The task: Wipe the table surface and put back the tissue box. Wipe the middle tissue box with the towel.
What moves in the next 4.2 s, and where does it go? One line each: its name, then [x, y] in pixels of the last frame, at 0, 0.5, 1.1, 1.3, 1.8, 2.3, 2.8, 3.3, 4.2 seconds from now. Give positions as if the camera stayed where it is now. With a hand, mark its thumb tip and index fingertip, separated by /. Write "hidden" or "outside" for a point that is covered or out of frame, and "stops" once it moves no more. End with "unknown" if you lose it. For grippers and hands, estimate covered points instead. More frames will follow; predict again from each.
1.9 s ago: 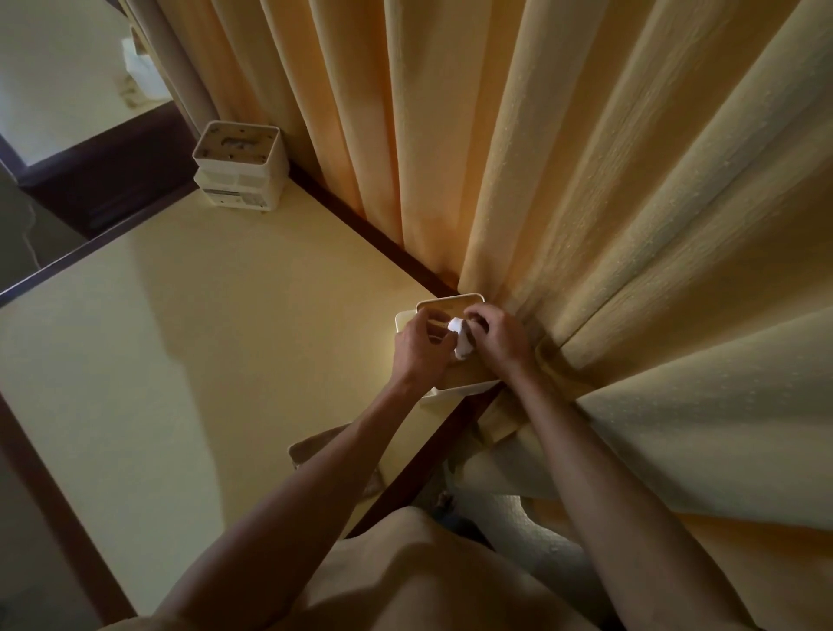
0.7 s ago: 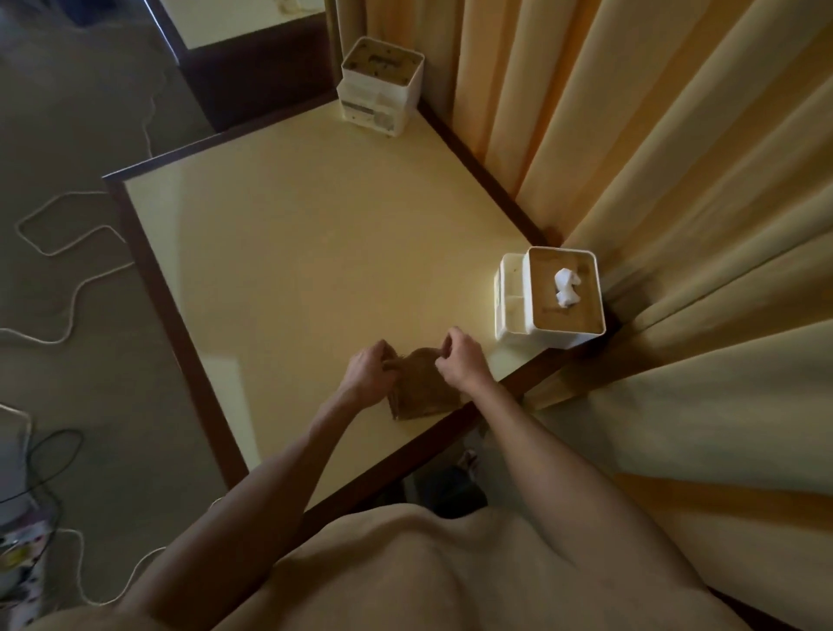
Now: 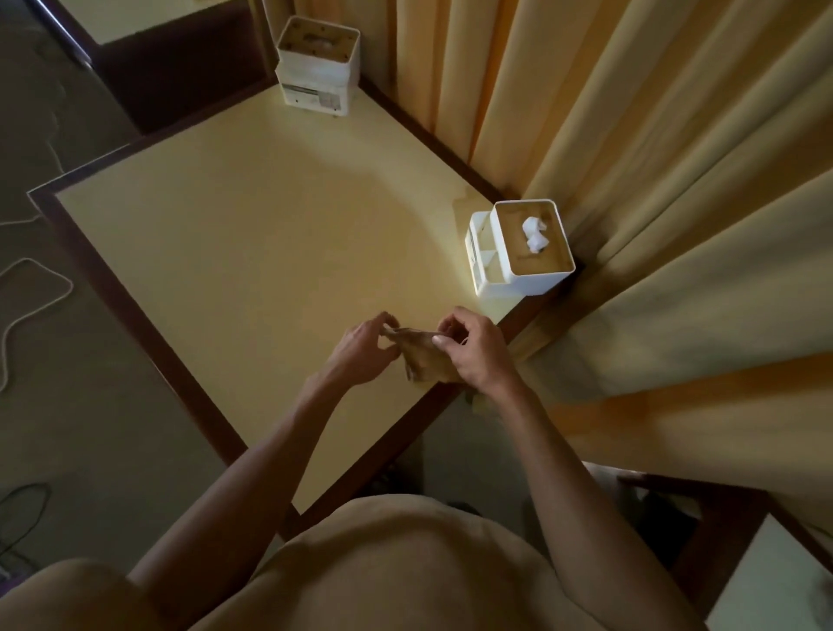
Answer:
brown towel: [424, 356] [399, 449] [111, 501] outside outside outside outside outside outside
left hand: [397, 346]/[396, 327] [346, 394]/[341, 371] [96, 441]/[106, 401] outside/[17, 325] outside outside outside outside outside
right hand: [437, 337]/[440, 335] [427, 402]/[427, 392] [207, 428]/[203, 421] [58, 355]/[91, 348] outside outside outside outside outside

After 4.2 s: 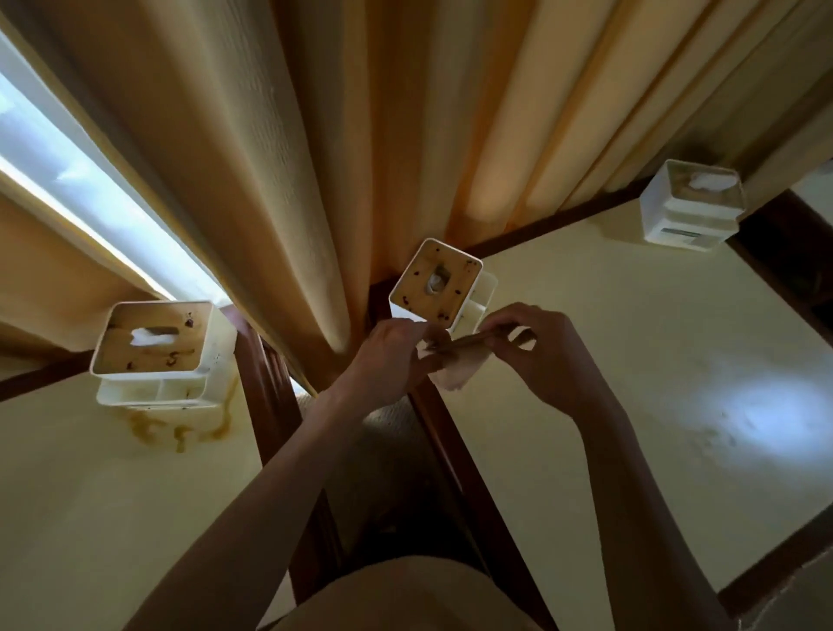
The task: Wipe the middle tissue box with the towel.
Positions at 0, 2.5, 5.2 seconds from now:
brown towel: [459, 359] [465, 299] [467, 275]
left hand: [445, 360]/[446, 343] [417, 254]/[422, 238] [416, 264]/[417, 243]
right hand: [493, 342]/[482, 333] [438, 313]/[455, 292] [463, 283]/[462, 264]

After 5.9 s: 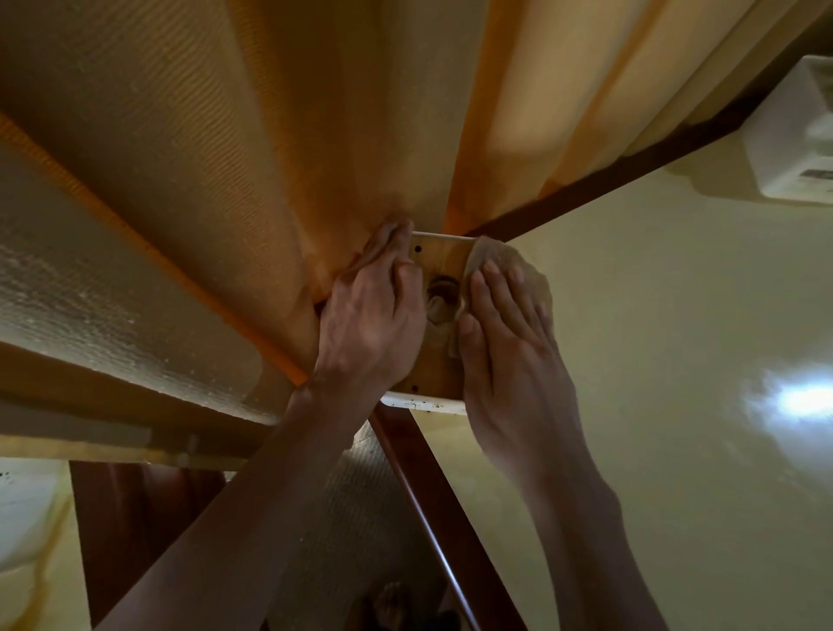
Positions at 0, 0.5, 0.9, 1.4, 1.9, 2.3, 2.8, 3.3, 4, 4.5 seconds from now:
brown towel: [501, 286] [494, 292] [491, 300] [494, 335] [504, 331] [503, 305] [506, 312] [491, 258] [491, 270] [504, 309]
white tissue box with wooden lid: [435, 319] [445, 323] [449, 328] [442, 326] [432, 311] [436, 310] [438, 319] stops
left hand: [402, 248]/[405, 218] [389, 258]/[394, 241] [373, 321]/[340, 293] [341, 251]/[347, 270] [376, 206]/[393, 248] [414, 228]/[411, 228] [396, 259]/[397, 247] [412, 248]/[412, 229] [397, 259]/[399, 235] [389, 255]/[392, 237]
right hand: [475, 318]/[480, 270] [529, 244]/[496, 273] [495, 256]/[493, 230] [517, 286]/[513, 247] [516, 299]/[486, 259] [492, 357]/[487, 298] [495, 361]/[483, 304] [486, 296]/[472, 248] [489, 306]/[477, 257] [503, 354]/[490, 301]

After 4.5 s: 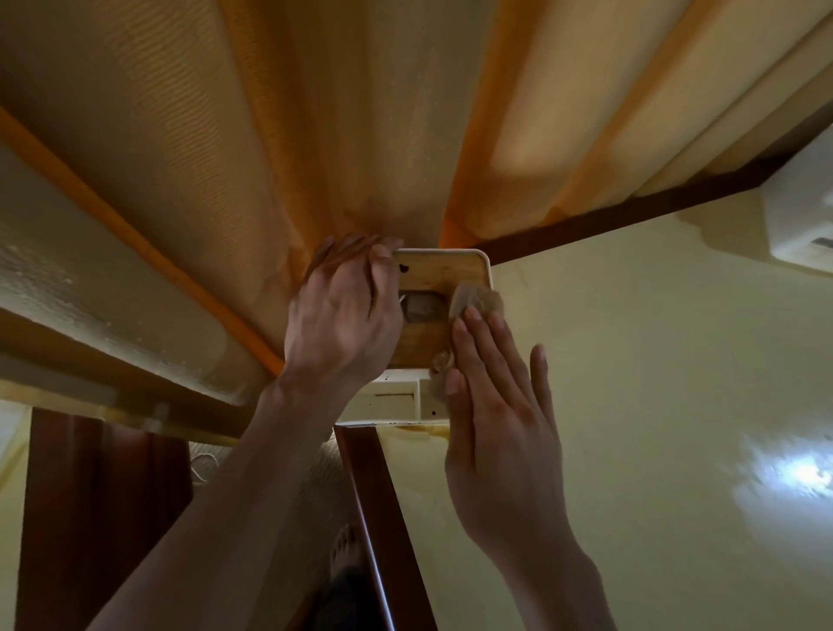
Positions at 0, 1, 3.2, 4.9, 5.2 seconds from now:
brown towel: [471, 332] [471, 357] [463, 401] [454, 367] [460, 287]
left hand: [369, 260]/[375, 242] [377, 263]/[379, 252] [397, 219]/[387, 265] [435, 267]/[426, 229] [428, 277]/[420, 246]
right hand: [462, 377]/[460, 321] [466, 402]/[461, 343] [477, 381]/[469, 331] [442, 388]/[464, 326] [450, 293]/[456, 244]

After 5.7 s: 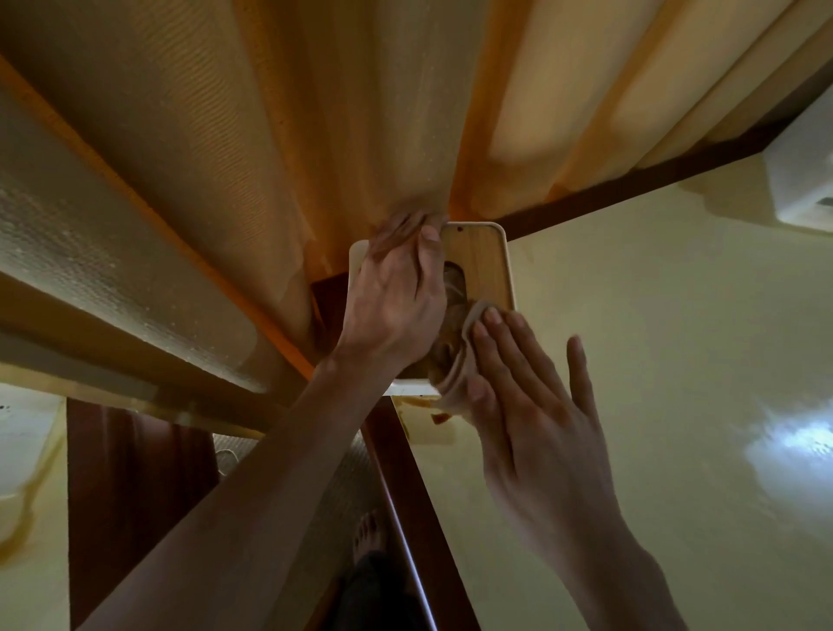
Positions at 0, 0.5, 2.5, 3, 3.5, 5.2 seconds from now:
brown towel: [466, 354] [470, 279] [472, 281] [486, 286] [479, 345] hidden
white tissue box with wooden lid: [437, 307] [437, 305] [433, 304] [440, 306] [426, 329] [422, 317]
left hand: [422, 240]/[427, 216] [426, 239]/[425, 212] [429, 242]/[427, 229] [397, 271]/[385, 253] [385, 256]/[379, 241] [424, 262]/[424, 242]
right hand: [482, 379]/[474, 325] [478, 278]/[470, 235] [479, 280]/[473, 242] [488, 220]/[480, 211] [508, 282]/[499, 267] unknown

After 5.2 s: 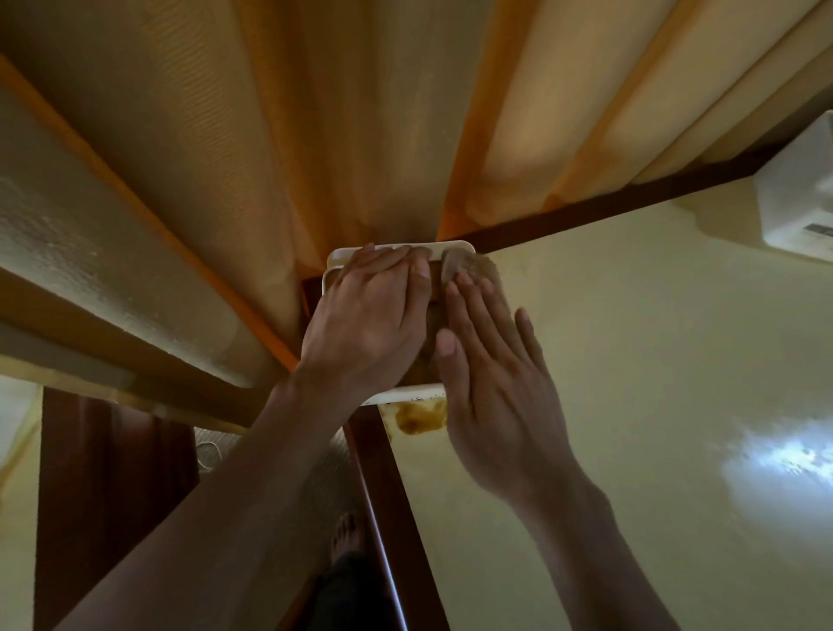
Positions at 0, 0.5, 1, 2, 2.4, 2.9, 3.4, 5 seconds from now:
brown towel: hidden [471, 302] [469, 303] [468, 297] [470, 309] [475, 334] [468, 288] [468, 324]
left hand: [414, 267]/[416, 248] [418, 261]/[419, 257] [409, 263]/[412, 246] [418, 268]/[420, 255] [399, 270]/[400, 258] [412, 260]/[420, 251] [440, 258]/[437, 247] [486, 231]/[485, 238]

